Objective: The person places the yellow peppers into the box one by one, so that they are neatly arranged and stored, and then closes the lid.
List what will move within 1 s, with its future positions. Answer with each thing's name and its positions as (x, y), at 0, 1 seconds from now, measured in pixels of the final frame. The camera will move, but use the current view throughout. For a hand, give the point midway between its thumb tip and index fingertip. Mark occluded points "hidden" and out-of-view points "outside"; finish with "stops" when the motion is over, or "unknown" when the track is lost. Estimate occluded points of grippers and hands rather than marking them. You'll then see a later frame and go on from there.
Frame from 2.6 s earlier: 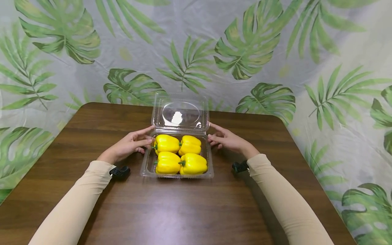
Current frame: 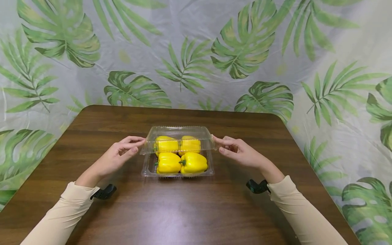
left hand: (147, 145) (152, 155)
right hand: (217, 144) (215, 154)

